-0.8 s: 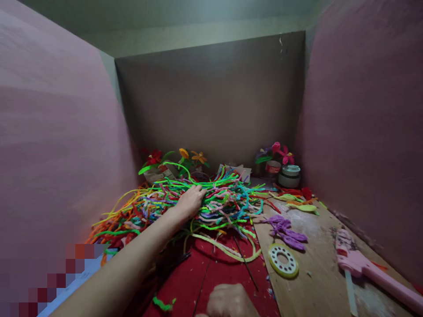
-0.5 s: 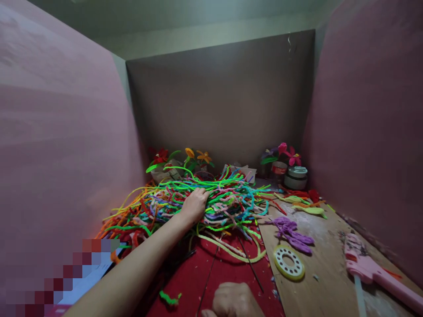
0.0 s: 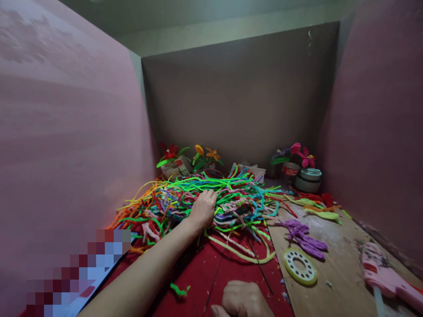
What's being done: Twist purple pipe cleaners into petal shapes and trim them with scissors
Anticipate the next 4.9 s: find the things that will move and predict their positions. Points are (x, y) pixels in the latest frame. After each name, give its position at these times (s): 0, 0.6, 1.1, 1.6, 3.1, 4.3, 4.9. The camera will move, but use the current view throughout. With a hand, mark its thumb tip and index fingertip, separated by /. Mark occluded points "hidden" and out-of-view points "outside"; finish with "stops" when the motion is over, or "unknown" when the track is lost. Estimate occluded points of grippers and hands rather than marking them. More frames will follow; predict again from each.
short lavender pipe cleaner: hidden hidden hidden (207, 190) (285, 211) hidden hidden
left hand: (214, 201)/(220, 195) (222, 206)/(223, 203) (223, 215)/(223, 215) (205, 197)/(210, 194) (286, 269)/(292, 280) (187, 175)/(189, 172) (182, 189)/(185, 189)
right hand: (214, 300)/outside (215, 299)/outside (216, 303)/outside (216, 303)/outside outside outside outside

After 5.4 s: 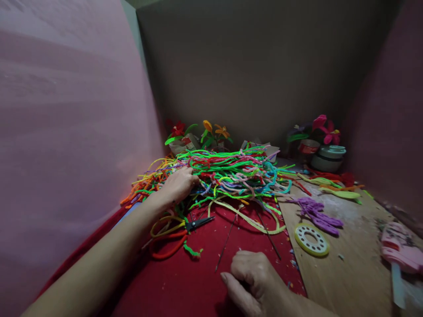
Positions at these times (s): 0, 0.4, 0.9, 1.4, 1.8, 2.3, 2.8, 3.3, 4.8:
thin lavender pipe cleaner: hidden hidden hidden (195, 183) (195, 177) (220, 180) (248, 184) (278, 187) (152, 137)
left hand: (196, 183)/(197, 186) (196, 181)/(194, 185) (195, 178)/(195, 181) (193, 182)/(195, 184) (191, 175)/(192, 179) unknown
right hand: (228, 274)/(245, 296) (227, 274)/(244, 299) (222, 225)/(219, 231) (210, 188)/(209, 182) (215, 187)/(213, 182) (217, 191)/(213, 183) (212, 235)/(207, 221) (218, 244)/(214, 227) unknown

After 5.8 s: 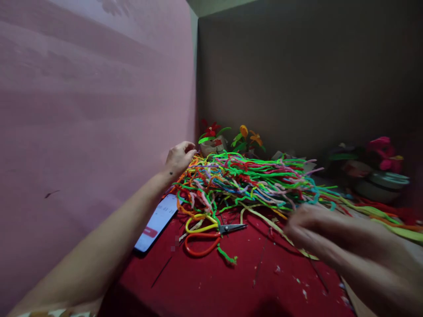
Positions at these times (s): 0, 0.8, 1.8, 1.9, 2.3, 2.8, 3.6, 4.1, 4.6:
purple pipe cleaner: hidden hidden hidden hidden hidden (249, 166) (411, 259) outside (402, 268)
thin lavender pipe cleaner: (194, 145) (194, 157) (194, 157) (194, 157) (194, 157) (194, 157) (194, 157) (194, 157) hidden
pile of multicolored pipe cleaners: (243, 180) (235, 184) (236, 181) (236, 182) (235, 182) (235, 183) (233, 181) (253, 192) (253, 192)
left hand: (197, 151)/(197, 148) (242, 203)/(252, 196) (254, 186)/(256, 185) (255, 186)/(257, 184) (255, 181)/(253, 178) (252, 182)/(253, 180) (256, 173)/(255, 177) (346, 225)/(340, 224) outside
right hand: (289, 223)/(291, 238) (273, 182)/(266, 170) (260, 164)/(255, 161) (258, 168)/(255, 167) (256, 171)/(254, 171) (251, 168)/(250, 169) (387, 239)/(388, 239) outside (412, 211)/outside

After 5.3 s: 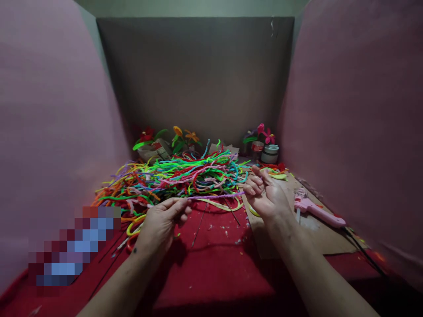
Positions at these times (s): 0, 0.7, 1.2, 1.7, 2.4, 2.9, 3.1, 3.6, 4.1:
purple pipe cleaner: (218, 196) (198, 209) (198, 214) (194, 200) (203, 186) (199, 181) (201, 184) (199, 183) (194, 181)
left hand: (187, 200)/(187, 203) (146, 199)/(142, 200) (152, 201)/(153, 204) (134, 196)/(145, 191) (197, 185)/(200, 183) (204, 180)/(200, 185) (206, 185)/(203, 187) (205, 189)/(204, 190) (201, 186)/(200, 185)
right hand: (263, 170)/(262, 172) (240, 188)/(251, 203) (241, 186)/(237, 181) (238, 183)/(236, 180) (209, 187)/(209, 183) (205, 182)/(208, 182) (204, 191)/(207, 191) (203, 196)/(201, 200) (202, 197)/(204, 197)

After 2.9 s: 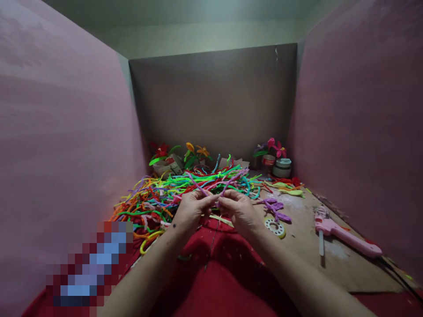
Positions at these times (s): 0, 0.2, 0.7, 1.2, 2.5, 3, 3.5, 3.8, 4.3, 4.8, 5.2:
purple pipe cleaner: (213, 197) (214, 201) (212, 199) (207, 198) (213, 201) (207, 212) (205, 212) (203, 213) (208, 203) stops
left hand: (218, 197)/(213, 202) (219, 201)/(217, 204) (219, 206)/(218, 206) (214, 202)/(213, 201) (220, 214)/(218, 213) (205, 196)/(199, 200) (203, 197)/(197, 202) (198, 193)/(193, 199) (217, 210)/(216, 212) (217, 207)/(213, 213) (217, 208)/(210, 214)
right hand: (219, 199)/(221, 198) (218, 208)/(220, 208) (216, 213)/(215, 217) (216, 214)/(218, 215) (214, 227)/(218, 227) (210, 230)/(216, 232) (208, 227)/(211, 231) (208, 230)/(212, 234) (214, 216)/(212, 224) (214, 219)/(214, 219) (216, 219)/(213, 220)

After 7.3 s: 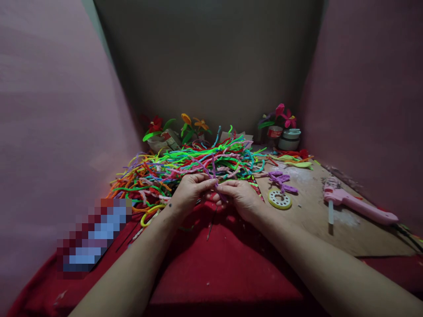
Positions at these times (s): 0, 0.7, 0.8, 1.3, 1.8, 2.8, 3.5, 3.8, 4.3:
purple pipe cleaner: (215, 179) (216, 179) (216, 179) (216, 177) (216, 174) (224, 174) (217, 184) (216, 189) (220, 192)
left hand: (218, 181)/(215, 188) (219, 184)/(218, 184) (219, 183)/(218, 183) (216, 182)/(220, 183) (213, 189)/(209, 193) (226, 174)/(218, 182) (214, 182)/(212, 188) (212, 178)/(212, 185) (217, 176)/(215, 183)
right hand: (217, 188)/(216, 192) (218, 187)/(217, 189) (218, 187)/(217, 189) (219, 187)/(218, 191) (220, 190)/(218, 198) (224, 182)/(222, 191) (220, 180)/(213, 175) (213, 186)/(211, 191) (214, 186)/(219, 194)

